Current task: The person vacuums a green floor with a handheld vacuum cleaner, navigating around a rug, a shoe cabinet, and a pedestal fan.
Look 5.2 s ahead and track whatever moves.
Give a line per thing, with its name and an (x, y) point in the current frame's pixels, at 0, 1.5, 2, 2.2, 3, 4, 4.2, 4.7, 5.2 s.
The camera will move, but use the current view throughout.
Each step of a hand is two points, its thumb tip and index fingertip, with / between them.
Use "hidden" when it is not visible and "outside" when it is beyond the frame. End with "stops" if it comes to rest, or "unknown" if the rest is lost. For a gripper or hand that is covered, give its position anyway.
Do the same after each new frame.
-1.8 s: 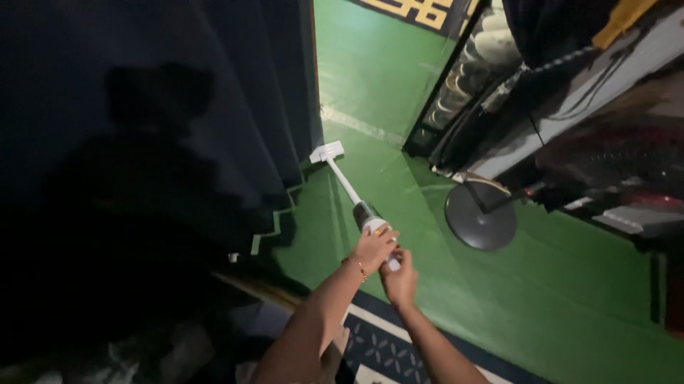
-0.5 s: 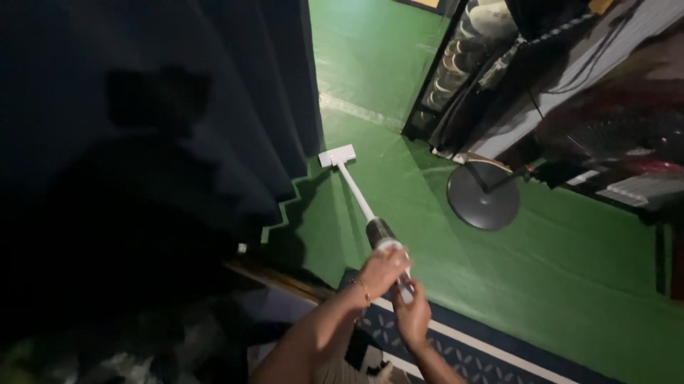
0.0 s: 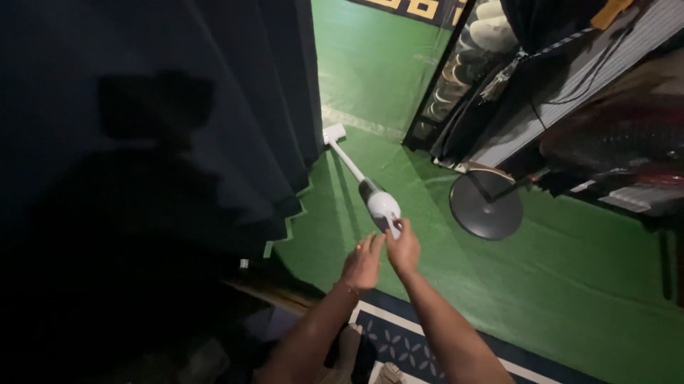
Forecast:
white stick vacuum cleaner: (369, 189) (423, 213) (476, 346) (467, 341) (462, 262) (486, 322) (485, 287) outside outside
left hand: (376, 264)/(381, 236) (420, 294)/(425, 266) outside/(485, 381) outside/(471, 372) (438, 342)/(449, 316) outside/(491, 359) (474, 376)/(482, 348) outside outside
right hand: (389, 232)/(400, 223) (444, 260)/(455, 251) outside outside (479, 319)/(492, 312) (493, 383)/(506, 382) (488, 340)/(503, 338) outside outside

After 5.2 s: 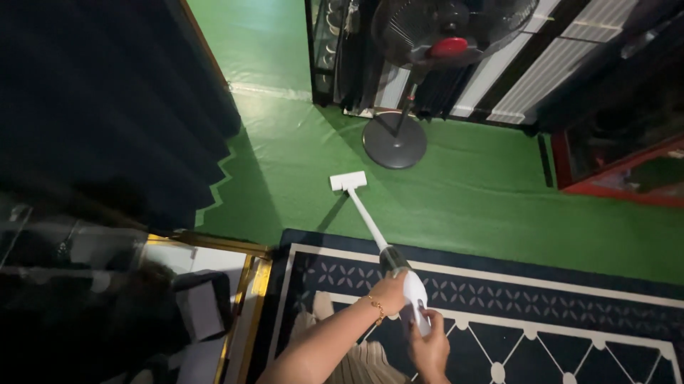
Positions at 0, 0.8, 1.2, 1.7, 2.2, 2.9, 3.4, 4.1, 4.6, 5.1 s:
white stick vacuum cleaner: (390, 257) (367, 166) (397, 256) (379, 244) (322, 177) (387, 262) (334, 228) (440, 209) (458, 215) (412, 197)
left hand: (403, 298)/(404, 269) (367, 229)/(368, 204) (409, 288)/(408, 258) (402, 284)/(397, 253) (344, 241)/(336, 214) (421, 295)/(404, 262) (393, 274)/(382, 252) (476, 233)/(458, 216) (490, 232)/(474, 225) (509, 240)/(489, 226)
right hand: (411, 322)/(422, 313) (378, 208)/(390, 194) (437, 320)/(441, 292) (417, 301)/(418, 276) (344, 217)/(350, 196) (450, 307)/(438, 279) (380, 249)/(371, 227) (475, 217)/(463, 194) (491, 219)/(480, 203) (450, 203)/(437, 188)

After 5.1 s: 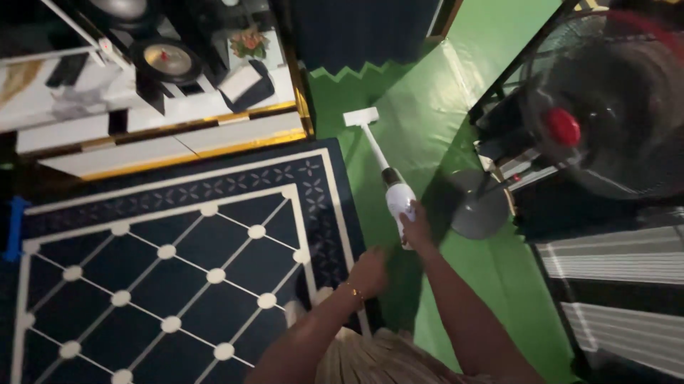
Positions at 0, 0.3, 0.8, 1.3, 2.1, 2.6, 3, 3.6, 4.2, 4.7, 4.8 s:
white stick vacuum cleaner: (390, 177) (427, 239) (451, 288) (401, 214) (434, 297) (427, 196) (493, 245) (505, 288) (506, 204) (564, 262) (558, 258)
left hand: (384, 274)/(389, 250) (449, 310)/(443, 280) (471, 334)/(463, 302) (416, 334)/(410, 296) (446, 343)/(447, 315) (441, 268)/(435, 253) (510, 303)/(501, 287) (511, 330)/(502, 315) (524, 318)/(514, 305) (543, 312)/(530, 299) (540, 311)/(528, 298)
right hand: (402, 216)/(413, 202) (446, 292)/(458, 272) (487, 362)/(492, 331) (414, 256)/(423, 232) (456, 361)/(468, 331) (439, 229)/(446, 205) (523, 287)/(529, 263) (528, 340)/(531, 319) (531, 238)/(535, 223) (594, 305)/(599, 289) (587, 302)/(591, 287)

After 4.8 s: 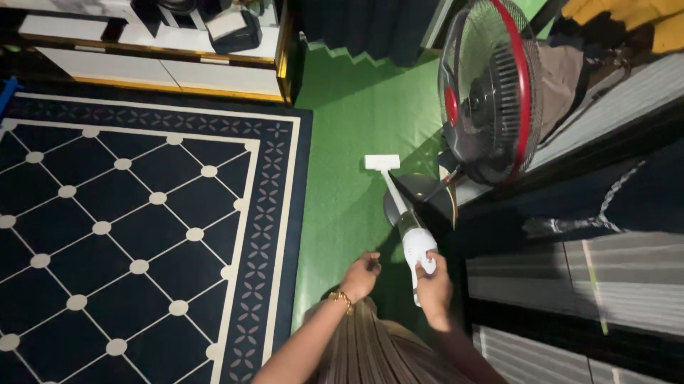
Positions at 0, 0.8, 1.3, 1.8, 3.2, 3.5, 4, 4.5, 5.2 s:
white stick vacuum cleaner: (408, 221) (413, 175) (409, 224) (411, 166) (429, 163) (433, 159) (429, 222) (432, 182) (404, 217)
left hand: (379, 264)/(376, 254) (361, 276)/(362, 265) (359, 275)/(359, 265) (353, 267)/(354, 256) (364, 263)/(364, 255) (359, 265)/(360, 259) (362, 279)/(363, 268) (366, 265)/(367, 256) (381, 276)/(380, 265)
right hand: (418, 265)/(429, 254) (419, 208)/(431, 198) (411, 264)/(424, 258) (410, 196)/(422, 190) (427, 191)/(440, 188) (432, 188)/(445, 183) (430, 261)/(444, 255) (430, 217)/(446, 208) (406, 267)/(423, 244)

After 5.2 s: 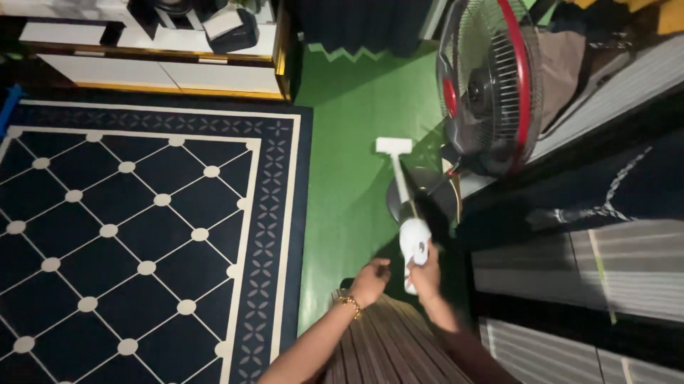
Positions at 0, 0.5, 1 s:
white stick vacuum cleaner: (408, 210) (402, 222) (394, 142)
left hand: (387, 270)/(385, 259) (403, 271)/(404, 259) (378, 254)/(378, 243)
right hand: (411, 260)/(428, 237) (412, 277)/(427, 250) (401, 183)/(414, 160)

